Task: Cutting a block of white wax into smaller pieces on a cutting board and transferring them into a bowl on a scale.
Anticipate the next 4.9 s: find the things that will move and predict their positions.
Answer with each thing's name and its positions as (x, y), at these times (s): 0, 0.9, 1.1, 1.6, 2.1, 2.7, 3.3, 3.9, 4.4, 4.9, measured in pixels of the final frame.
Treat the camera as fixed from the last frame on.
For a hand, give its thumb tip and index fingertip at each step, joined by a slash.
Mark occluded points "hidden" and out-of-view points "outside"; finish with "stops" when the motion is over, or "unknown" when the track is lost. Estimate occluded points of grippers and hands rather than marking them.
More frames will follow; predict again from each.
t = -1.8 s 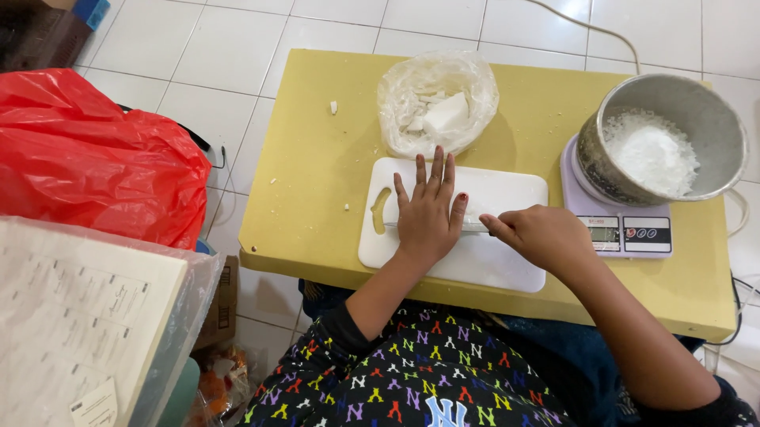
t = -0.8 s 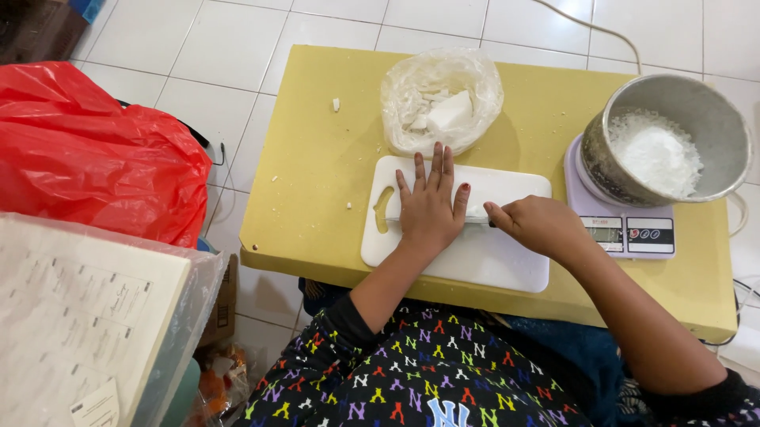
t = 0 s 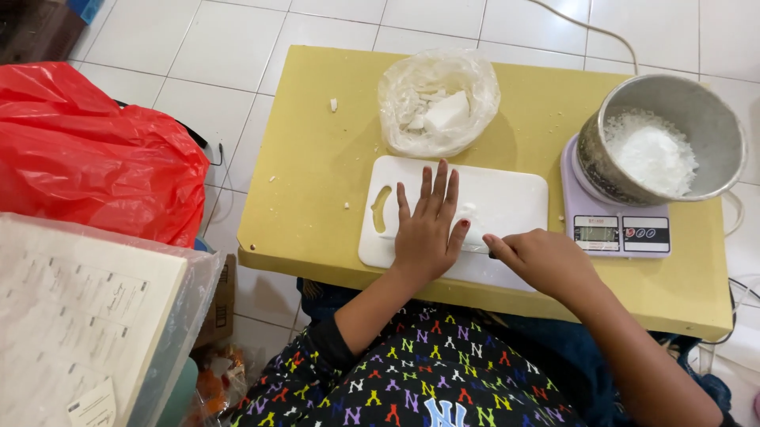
knife with red handle: (471, 249) (474, 236) (472, 235) (472, 235) (471, 229) (469, 223) (469, 222) (470, 237) (470, 233) (469, 229)
left hand: (467, 221)/(456, 174) (486, 196)/(486, 146) (470, 196)/(464, 145) (463, 198)/(452, 155) (466, 193)/(452, 150) (461, 188)/(446, 148) (460, 185)/(446, 145) (462, 199)/(448, 156) (464, 196)/(449, 154) (463, 190)/(450, 150)
right hand: (487, 238)/(503, 261) (490, 229)/(499, 256) (486, 230)/(506, 259) (485, 224)/(508, 250) (485, 218)/(504, 241) (482, 208)/(499, 232) (480, 205)/(497, 231) (481, 227)/(504, 251) (487, 221)/(504, 248) (486, 214)/(501, 239)

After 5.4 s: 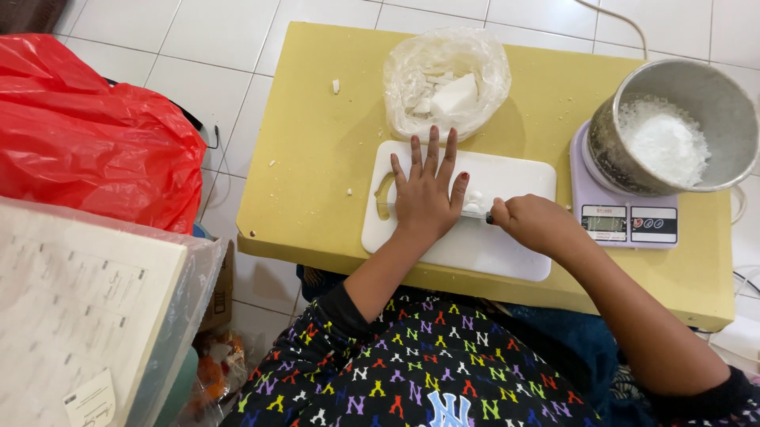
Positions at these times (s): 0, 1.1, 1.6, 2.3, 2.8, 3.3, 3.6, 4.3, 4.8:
knife with red handle: (473, 215) (485, 234) (479, 228) (476, 223) (476, 218) (478, 234) (475, 235) (472, 227) (471, 222)
left hand: (466, 175)/(454, 134) (487, 194)/(478, 146) (477, 184)/(467, 140) (474, 178)/(462, 137) (473, 172)/(462, 131) (474, 199)/(463, 152) (471, 201)/(460, 158) (464, 192)/(454, 152) (465, 184)/(457, 143)
right hand: (491, 199)/(506, 227) (500, 245)/(523, 260) (495, 230)/(518, 252) (486, 216)/(511, 243) (487, 208)/(507, 239) (496, 245)/(517, 252) (491, 243)/(516, 249) (482, 229)/(512, 241) (480, 222)/(509, 239)

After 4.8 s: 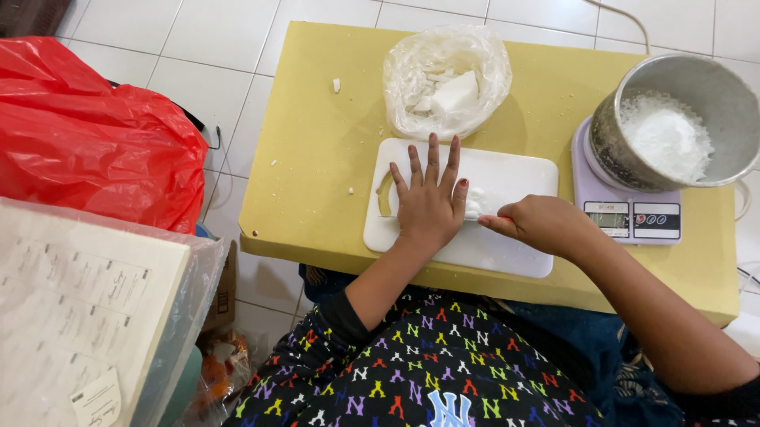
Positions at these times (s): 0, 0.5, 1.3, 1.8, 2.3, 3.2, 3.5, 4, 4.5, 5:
left hand: (466, 181)/(458, 140) (473, 172)/(471, 131) (476, 193)/(464, 149) (471, 185)/(462, 143) (474, 181)/(464, 138) (470, 181)/(466, 141) (471, 180)/(469, 141) (469, 184)/(466, 142) (471, 185)/(466, 143) (475, 179)/(474, 137)
right hand: (481, 219)/(510, 236) (484, 216)/(506, 237) (488, 233)/(515, 251) (489, 227)/(519, 254) (487, 225)/(521, 255) (480, 218)/(506, 236) (480, 219)/(502, 233) (482, 226)/(515, 256) (481, 225)/(506, 254) (481, 223)/(502, 248)

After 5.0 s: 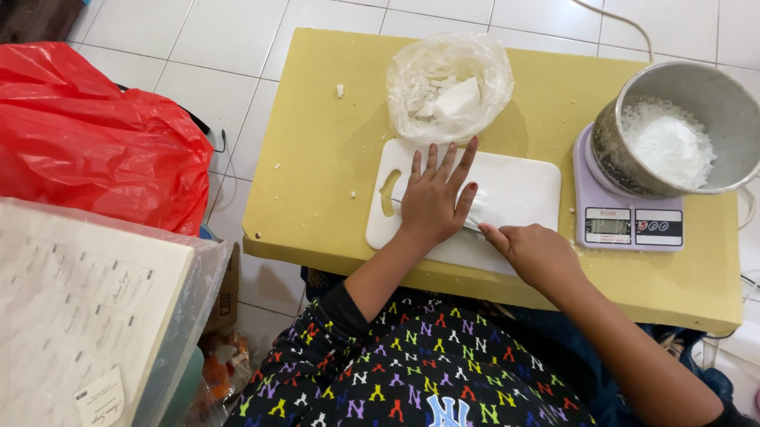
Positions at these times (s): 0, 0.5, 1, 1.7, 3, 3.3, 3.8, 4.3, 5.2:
left hand: (476, 185)/(475, 143) (471, 200)/(469, 156) (471, 194)/(467, 150) (477, 187)/(473, 144) (472, 182)/(464, 138) (473, 184)/(466, 140) (468, 172)/(460, 131) (472, 176)/(464, 134) (476, 183)/(472, 135)
right hand: (482, 228)/(503, 253) (484, 238)/(515, 274) (482, 232)/(510, 263) (487, 220)/(504, 252) (491, 211)/(506, 239) (489, 215)/(503, 245) (487, 233)/(512, 248) (488, 239)/(508, 248) (484, 246)/(498, 254)

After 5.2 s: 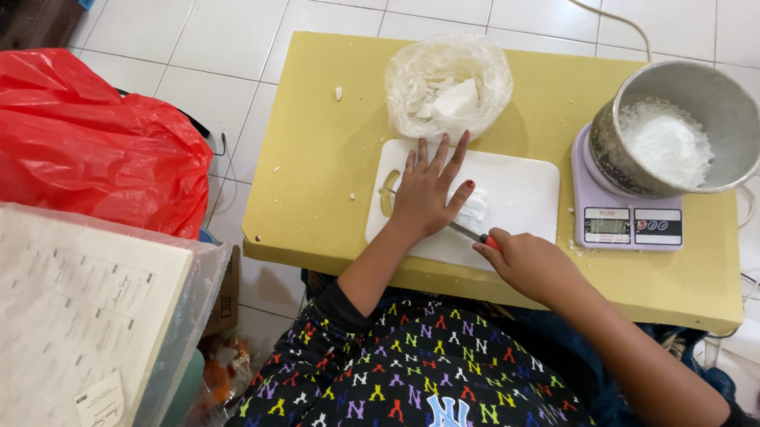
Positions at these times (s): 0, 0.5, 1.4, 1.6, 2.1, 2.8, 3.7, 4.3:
knife with red handle: (467, 232) (465, 234) (467, 235) (465, 237) (469, 232) (488, 228) (488, 223) (490, 221)
left hand: (474, 184)/(469, 137) (470, 190)/(466, 144) (475, 188)/(474, 142) (477, 191)/(478, 145) (472, 176)/(473, 131) (484, 174)/(487, 133) (443, 99)/(453, 81) (439, 92)/(440, 70)
right hand: (482, 247)/(497, 255) (479, 249)/(494, 250) (484, 251)/(495, 252) (480, 253)/(490, 252) (488, 241)/(494, 245) (506, 239)/(516, 241) (504, 235)/(521, 255) (507, 235)/(525, 255)

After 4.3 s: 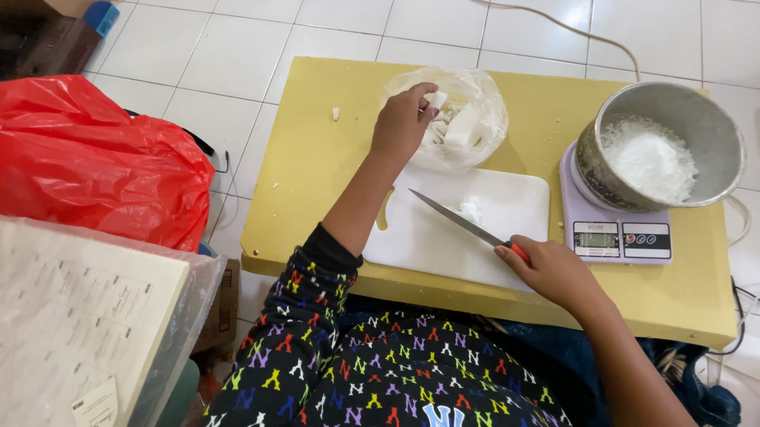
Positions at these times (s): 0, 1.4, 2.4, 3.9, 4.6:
knife with red handle: (483, 235) (483, 233) (474, 239) (468, 251) (465, 263)
small white wax chunk: (436, 101) (453, 246) hidden hidden hidden
left hand: (433, 112)/(433, 91) (451, 244)/(449, 238) (467, 201)/(456, 162) (462, 217)/(454, 178) (456, 233)/(455, 192)
right hand: (499, 249)/(518, 269) (497, 248)/(516, 270) (491, 242)/(513, 260) (489, 251)/(511, 268) (486, 264)/(513, 282)

